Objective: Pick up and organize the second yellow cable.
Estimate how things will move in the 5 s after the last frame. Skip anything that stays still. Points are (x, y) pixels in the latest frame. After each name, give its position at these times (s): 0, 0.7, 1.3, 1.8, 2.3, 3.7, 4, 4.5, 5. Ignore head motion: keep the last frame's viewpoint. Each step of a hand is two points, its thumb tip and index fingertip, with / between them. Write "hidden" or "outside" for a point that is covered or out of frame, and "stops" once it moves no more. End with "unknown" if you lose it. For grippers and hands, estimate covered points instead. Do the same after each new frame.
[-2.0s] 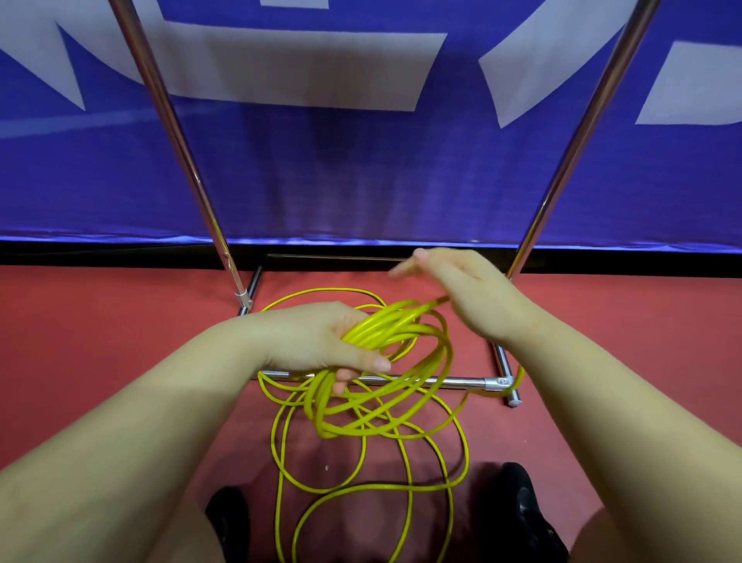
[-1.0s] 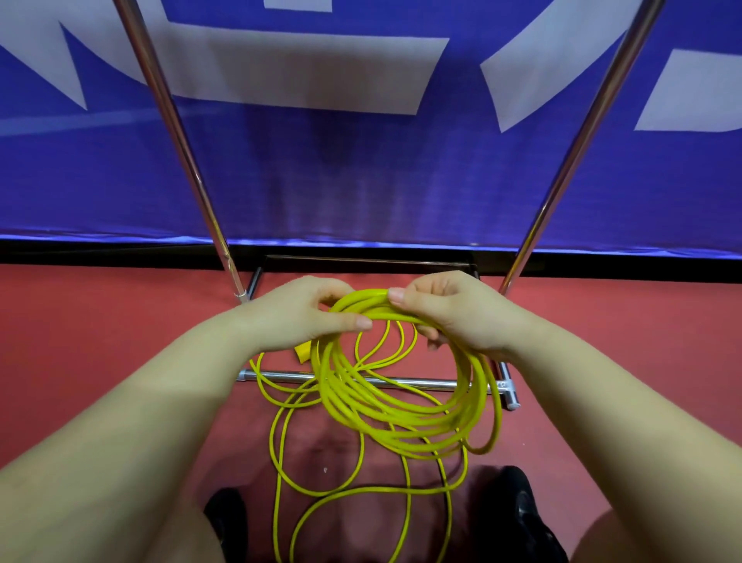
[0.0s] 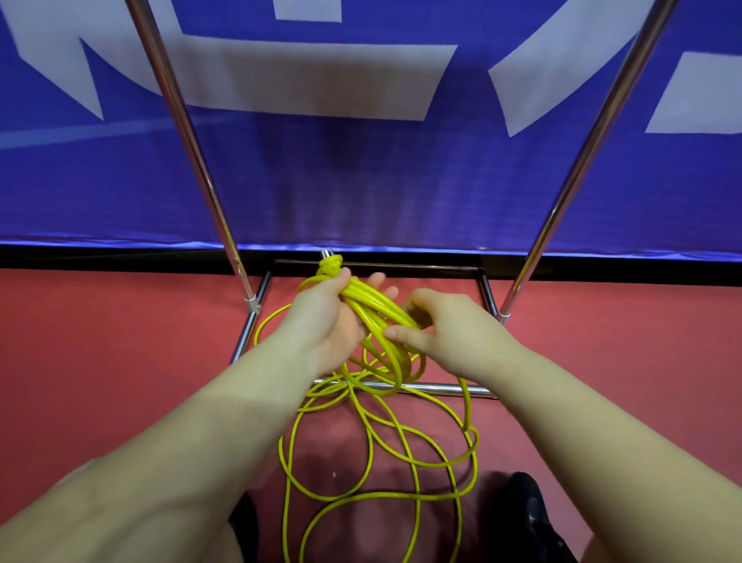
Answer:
yellow extension cable: (371, 331) (317, 327) (381, 328) (357, 337) (319, 333) (354, 354) (343, 349) (320, 321) (298, 313)
left hand: (353, 269)/(368, 268) (284, 228)/(304, 247) (394, 306)/(403, 308) (371, 289)/(375, 305) (314, 257)/(324, 272) (398, 308)/(388, 327) (351, 268)/(356, 284) (294, 239)/(304, 248) (297, 239)/(298, 250)
right hand: (379, 326)/(399, 319) (459, 363)/(453, 365) (440, 286)/(437, 286) (394, 283)/(402, 309) (391, 304)/(399, 313) (388, 277)/(397, 313) (334, 355)/(374, 355) (403, 390)/(419, 393) (433, 319)/(435, 327)

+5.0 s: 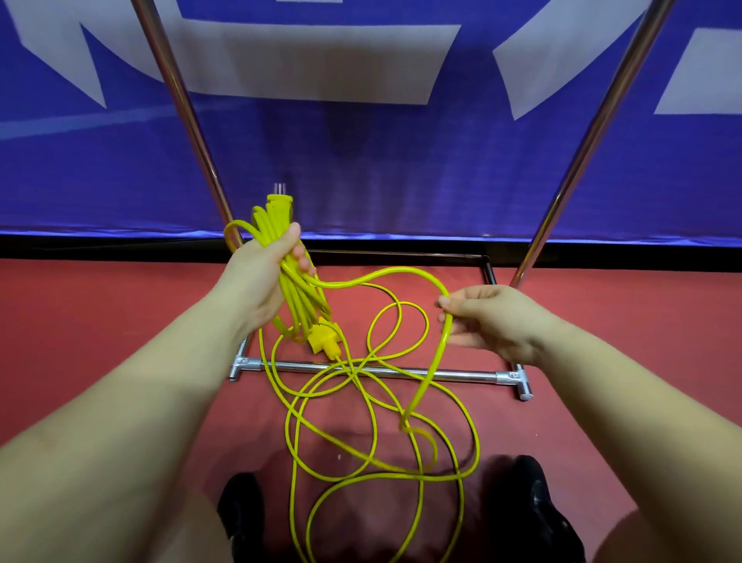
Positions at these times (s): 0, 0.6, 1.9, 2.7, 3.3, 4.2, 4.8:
yellow extension cable: (301, 296) (398, 329) (349, 322) (369, 340) (352, 320) (299, 275) (318, 273)
left hand: (300, 223)/(301, 234) (427, 314)/(429, 315) (358, 249)/(364, 262) (414, 302)/(416, 304) (357, 256)/(370, 265) (280, 210)/(285, 213) (335, 240)/(339, 240)
right hand: (435, 302)/(437, 309) (459, 264)/(458, 270) (425, 282)/(419, 289) (393, 270)/(403, 291) (377, 321)/(376, 312) (444, 320)/(455, 336) (451, 256)/(433, 266)

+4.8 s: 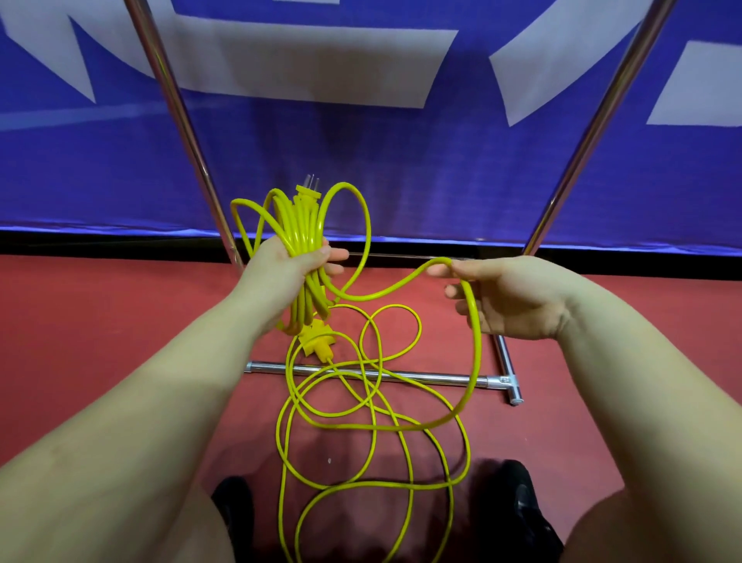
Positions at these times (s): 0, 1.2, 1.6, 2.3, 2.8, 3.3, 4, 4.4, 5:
yellow extension cable: (310, 279) (324, 307) (293, 294) (338, 326) (343, 324) (342, 325) (341, 306) (320, 296) (296, 266)
left hand: (328, 245)/(332, 246) (331, 253)/(334, 251) (279, 232)/(289, 234) (367, 275)/(369, 283) (369, 253)/(373, 278) (364, 263)/(367, 279) (334, 240)/(345, 258) (296, 226)/(305, 237) (312, 238)/(309, 236)
right hand: (444, 264)/(426, 274) (333, 324)/(359, 336) (388, 350)/(389, 334) (404, 270)/(387, 270) (381, 279)/(361, 260) (354, 293)/(369, 271) (355, 323)/(372, 335) (377, 348)/(401, 365) (443, 300)/(442, 300)

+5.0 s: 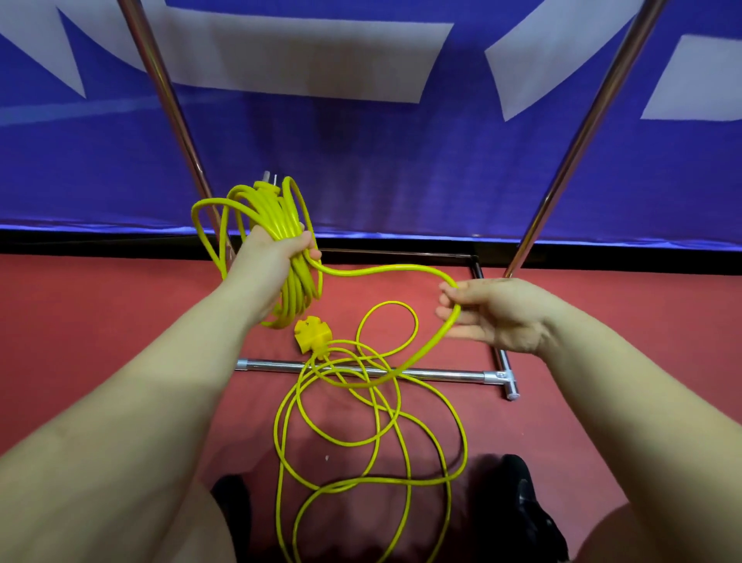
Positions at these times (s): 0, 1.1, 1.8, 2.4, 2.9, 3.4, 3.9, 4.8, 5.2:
yellow extension cable: (292, 261) (378, 303) (338, 303) (327, 308) (357, 325) (367, 331) (350, 325) (319, 295) (286, 255)
left hand: (308, 233)/(305, 231) (405, 314)/(400, 303) (343, 258)/(345, 256) (345, 253)/(347, 260) (401, 280)/(389, 289) (405, 306)/(406, 298) (376, 277)/(375, 278) (307, 231)/(313, 235) (302, 227)/(303, 230)
right hand: (440, 294)/(439, 294) (448, 240)/(439, 254) (372, 314)/(385, 345) (438, 278)/(428, 279) (406, 274)/(407, 281) (383, 279)/(395, 285) (365, 283)/(397, 306) (403, 398)/(406, 398) (429, 316)/(424, 320)

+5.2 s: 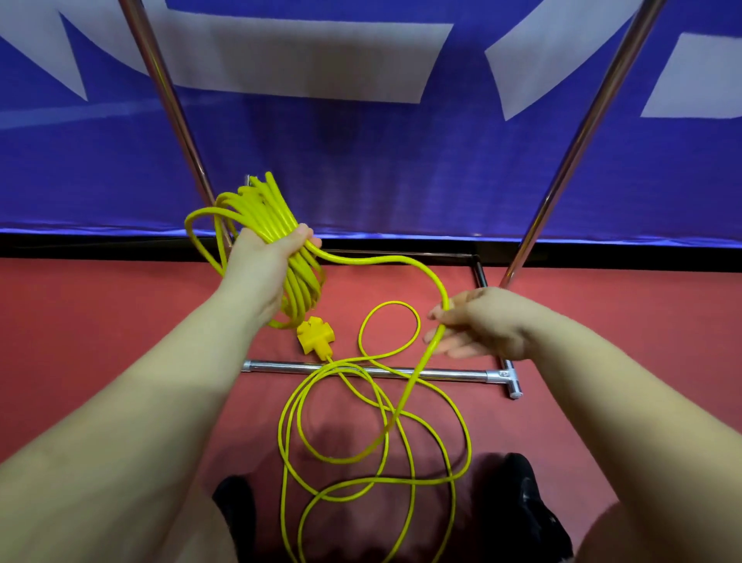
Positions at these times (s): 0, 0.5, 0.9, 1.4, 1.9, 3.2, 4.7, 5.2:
yellow extension cable: (290, 255) (369, 294) (348, 308) (323, 295) (303, 293) (353, 327) (304, 257) (369, 290)
left hand: (305, 227)/(307, 231) (397, 303)/(393, 290) (374, 280)/(377, 273) (327, 242)/(335, 245) (309, 234)/(317, 240) (395, 292)/(395, 287) (337, 225)/(328, 226) (402, 303)/(400, 290)
right hand: (433, 314)/(428, 319) (443, 266)/(440, 268) (394, 273)/(414, 307) (360, 323)/(376, 337) (426, 276)/(427, 273) (387, 277)/(378, 276) (449, 241)/(444, 248) (439, 248)/(436, 254)

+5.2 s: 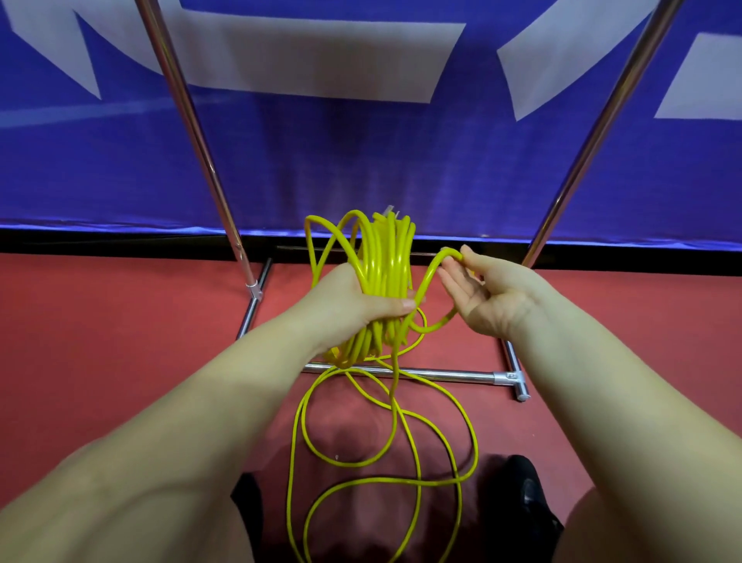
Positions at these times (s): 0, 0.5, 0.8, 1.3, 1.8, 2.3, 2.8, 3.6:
yellow extension cable: (380, 290) (359, 282) (344, 302) (303, 287) (341, 302) (367, 322) (339, 303) (331, 278)
left hand: (414, 304)/(411, 290) (400, 285)/(393, 280) (363, 256)/(366, 260) (304, 226)/(314, 230) (360, 254)/(364, 258) (402, 269)/(406, 278) (340, 233)/(338, 249) (366, 265)/(371, 267)
right hand: (451, 249)/(448, 254) (429, 212)/(422, 266) (357, 363)/(380, 354) (404, 349)/(408, 330) (435, 275)/(422, 274) (389, 290)/(377, 281) (374, 326)/(390, 311) (440, 266)/(435, 275)

